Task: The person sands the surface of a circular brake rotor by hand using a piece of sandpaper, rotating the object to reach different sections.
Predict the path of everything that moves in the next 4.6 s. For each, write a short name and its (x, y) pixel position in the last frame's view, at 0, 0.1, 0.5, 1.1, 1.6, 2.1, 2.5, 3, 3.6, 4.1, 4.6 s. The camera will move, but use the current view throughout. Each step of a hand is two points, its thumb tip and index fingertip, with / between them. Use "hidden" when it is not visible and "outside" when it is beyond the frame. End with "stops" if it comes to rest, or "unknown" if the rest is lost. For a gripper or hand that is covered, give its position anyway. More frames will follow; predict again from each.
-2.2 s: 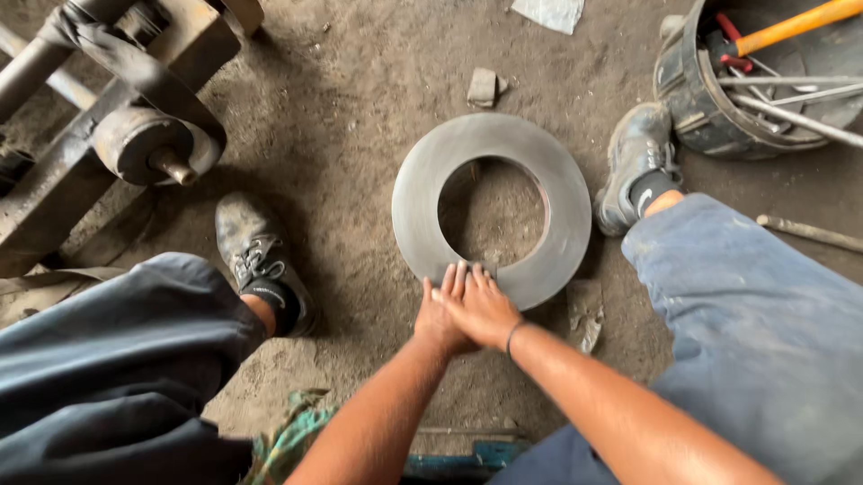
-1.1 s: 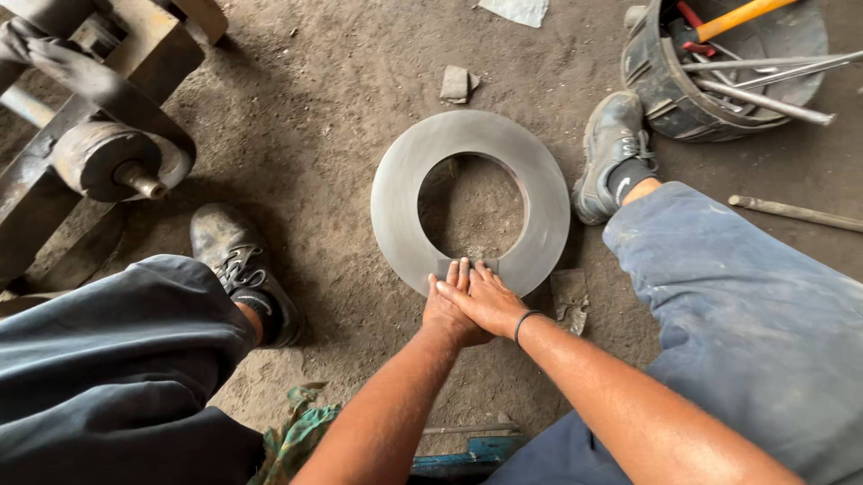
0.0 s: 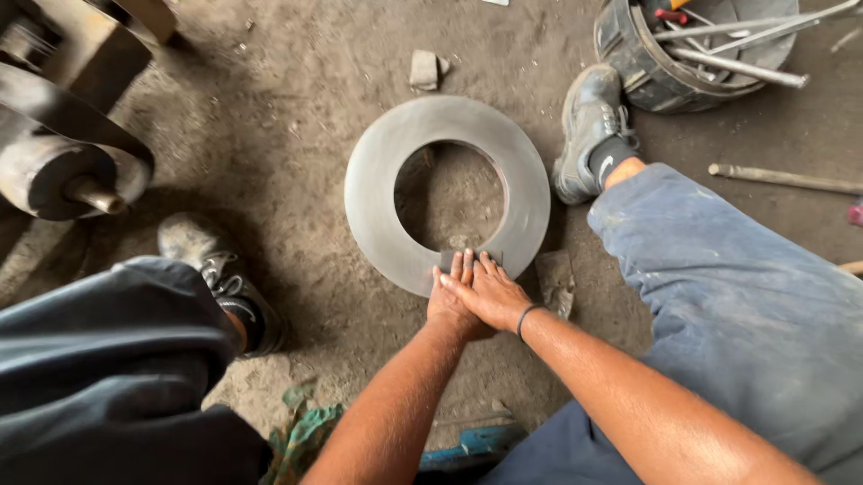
small dark sandpaper piece: (471, 261) (472, 259) (506, 248) (520, 204) (504, 262) (520, 201) (506, 227) (496, 239) (510, 231) (511, 248) (522, 217)
left hand: (494, 319)/(485, 261) (500, 315)/(488, 257) (524, 310)/(522, 255) (530, 258)/(533, 212) (510, 321)/(519, 267) (518, 246)/(533, 204) (511, 275)/(517, 232) (501, 247)/(489, 250) (524, 222)/(503, 239) (516, 242)/(502, 252) (530, 216)/(514, 231)
right hand: (446, 283)/(478, 259) (450, 276)/(479, 252) (482, 264)/(515, 247) (497, 213)/(528, 201) (467, 278)/(509, 260) (487, 213)/(524, 197) (505, 236)/(517, 228) (504, 246)/(520, 248) (521, 240)/(521, 262) (520, 251)/(514, 263) (536, 222)/(532, 239)

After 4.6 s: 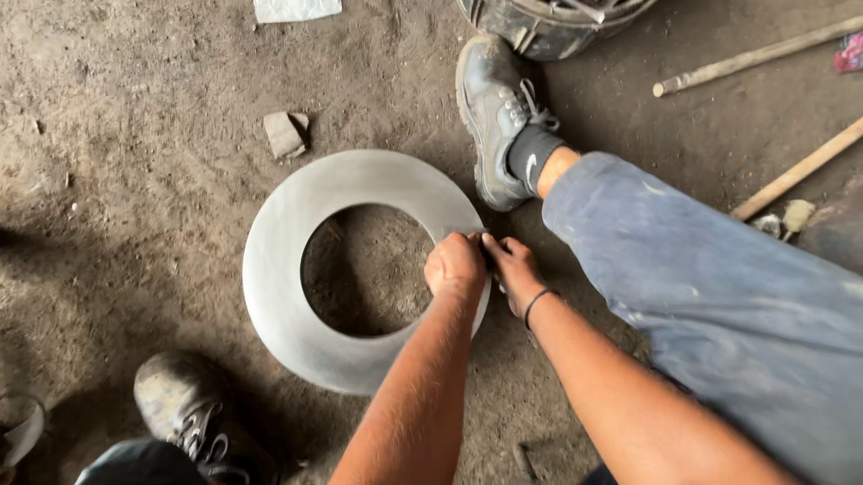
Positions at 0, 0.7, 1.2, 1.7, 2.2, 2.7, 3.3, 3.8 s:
small dark sandpaper piece: (472, 240) (480, 250) (477, 245) (474, 272) (465, 296) (476, 251) (471, 266) (467, 295)
left hand: (478, 238)/(470, 258) (485, 254)/(475, 265) (484, 243)/(474, 262) (482, 281)/(477, 289) (470, 307)/(464, 314) (480, 256)/(472, 266) (476, 280)/(471, 284) (471, 303)/(465, 311)
right hand: (488, 240)/(492, 256) (491, 246)/(488, 258) (493, 239)/(496, 254) (493, 269)/(501, 270) (480, 293)/(482, 306) (489, 246)/(492, 263) (486, 257)/(490, 273) (479, 289)/(485, 304)

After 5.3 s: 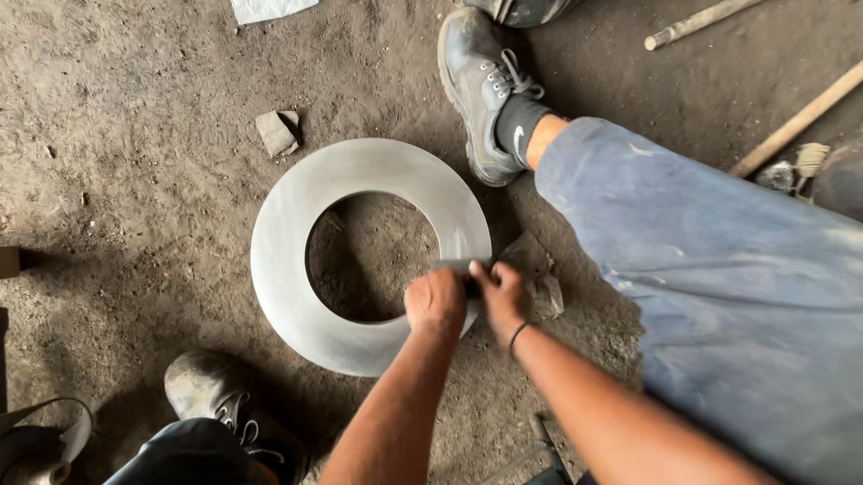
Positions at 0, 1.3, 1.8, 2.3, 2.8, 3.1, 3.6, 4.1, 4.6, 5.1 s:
small dark sandpaper piece: (462, 272) (467, 279) (471, 261) (472, 232) (474, 258) (472, 241) (473, 241) (465, 300) (460, 227) (440, 299)
left hand: (458, 280)/(455, 292) (465, 295)/(463, 307) (476, 277)/(469, 294) (471, 242)/(467, 251) (472, 270)/(466, 275) (472, 255)/(469, 262) (467, 252)/(463, 260) (452, 303)/(450, 309) (450, 239)/(449, 247) (438, 331)/(440, 335)
right hand: (473, 265)/(486, 287) (482, 270)/(502, 274) (485, 253)/(502, 256) (482, 224)/(484, 240) (482, 243)/(490, 248) (481, 232)/(489, 239) (477, 230)/(492, 247) (463, 286)/(485, 302) (459, 218)/(481, 226) (436, 313)/(453, 302)

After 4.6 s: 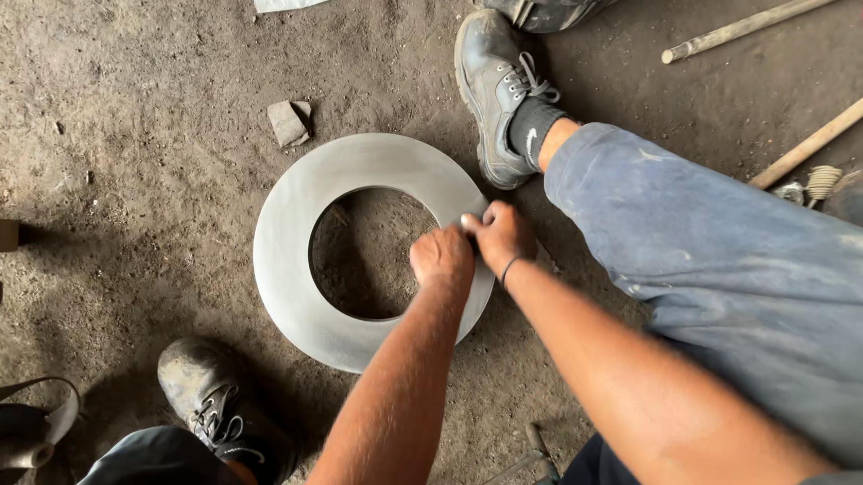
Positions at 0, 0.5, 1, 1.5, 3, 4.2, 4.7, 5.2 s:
small dark sandpaper piece: (467, 230) (443, 301) (450, 327) (427, 357) (377, 377) (330, 356) (329, 345) (350, 361)
left hand: (456, 242)/(455, 250) (439, 333)/(441, 337) (386, 356)/(385, 375) (337, 347)/(320, 356) (301, 344)/(322, 358) (294, 340)/(317, 352) (311, 344)/(317, 354) (311, 343)/(318, 353)
right hand: (466, 222)/(487, 231) (439, 315)/(455, 304) (432, 325)/(439, 308) (416, 353)/(422, 335) (369, 386)/(368, 371) (329, 359)/(335, 350) (325, 349)/(333, 339) (353, 368)/(349, 355)

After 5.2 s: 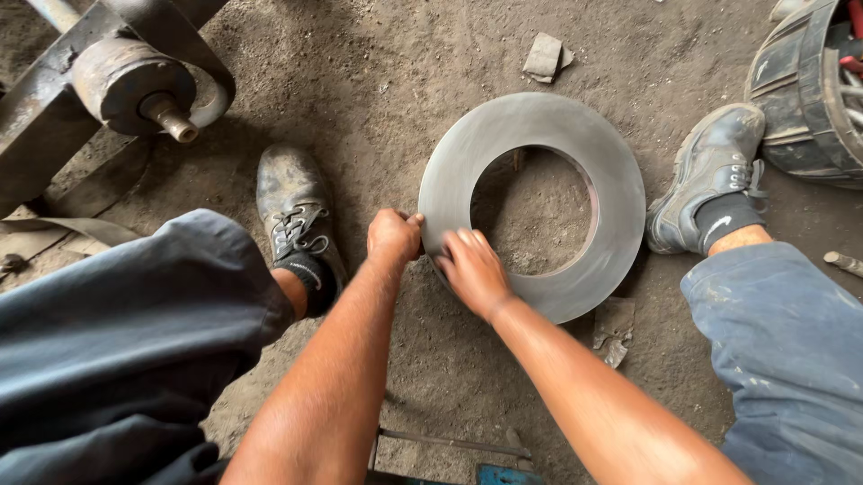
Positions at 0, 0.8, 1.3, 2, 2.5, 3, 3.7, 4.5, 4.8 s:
small dark sandpaper piece: (445, 256) (468, 284) (442, 262) (517, 316) (541, 337) (541, 332) (572, 323) (611, 303) (561, 328)
left hand: (421, 218)/(413, 231) (422, 219)/(415, 237) (427, 215)/(419, 239) (436, 215)/(407, 208) (492, 276)/(447, 179) (492, 273)/(447, 178) stops
right hand: (441, 263)/(450, 252) (464, 293)/(469, 277) (444, 276)/(449, 259) (510, 329)/(523, 329) (551, 323)/(560, 331) (571, 316)/(551, 334) (601, 304)/(585, 324) (637, 275)/(628, 300) (580, 302)/(578, 322)

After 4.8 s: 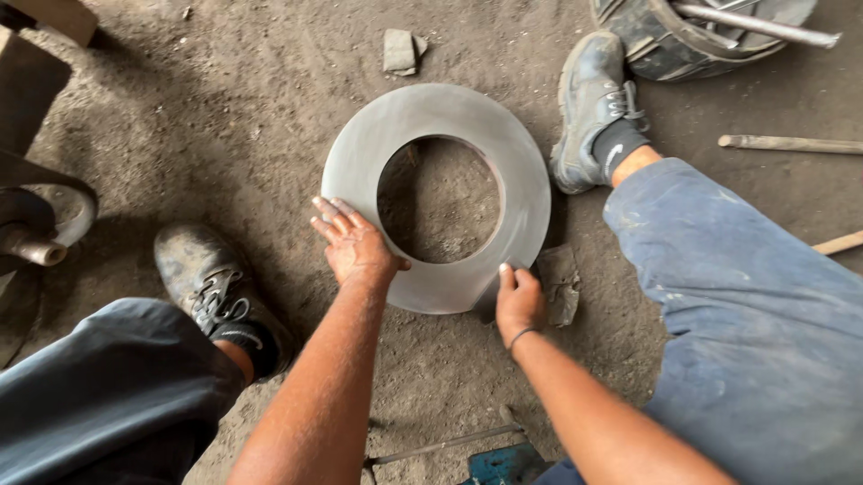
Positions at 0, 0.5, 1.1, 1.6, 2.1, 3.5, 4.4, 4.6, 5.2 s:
small dark sandpaper piece: (495, 295) (508, 254) (519, 234) (538, 196) (499, 242) (531, 208) (428, 89) (406, 102) (435, 92)
left hand: (410, 267)/(329, 198) (408, 267)/(328, 197) (407, 267)/(327, 196) (409, 263)/(331, 194) (409, 263)/(330, 193) (413, 266)/(356, 176) stops
right hand: (501, 265)/(508, 283) (505, 232)/(513, 234) (514, 220)/(523, 218) (531, 190)/(542, 189) (495, 236)/(501, 235) (525, 199)/(535, 200) (418, 95)/(423, 91) (399, 105)/(404, 98) (426, 98)/(435, 89)

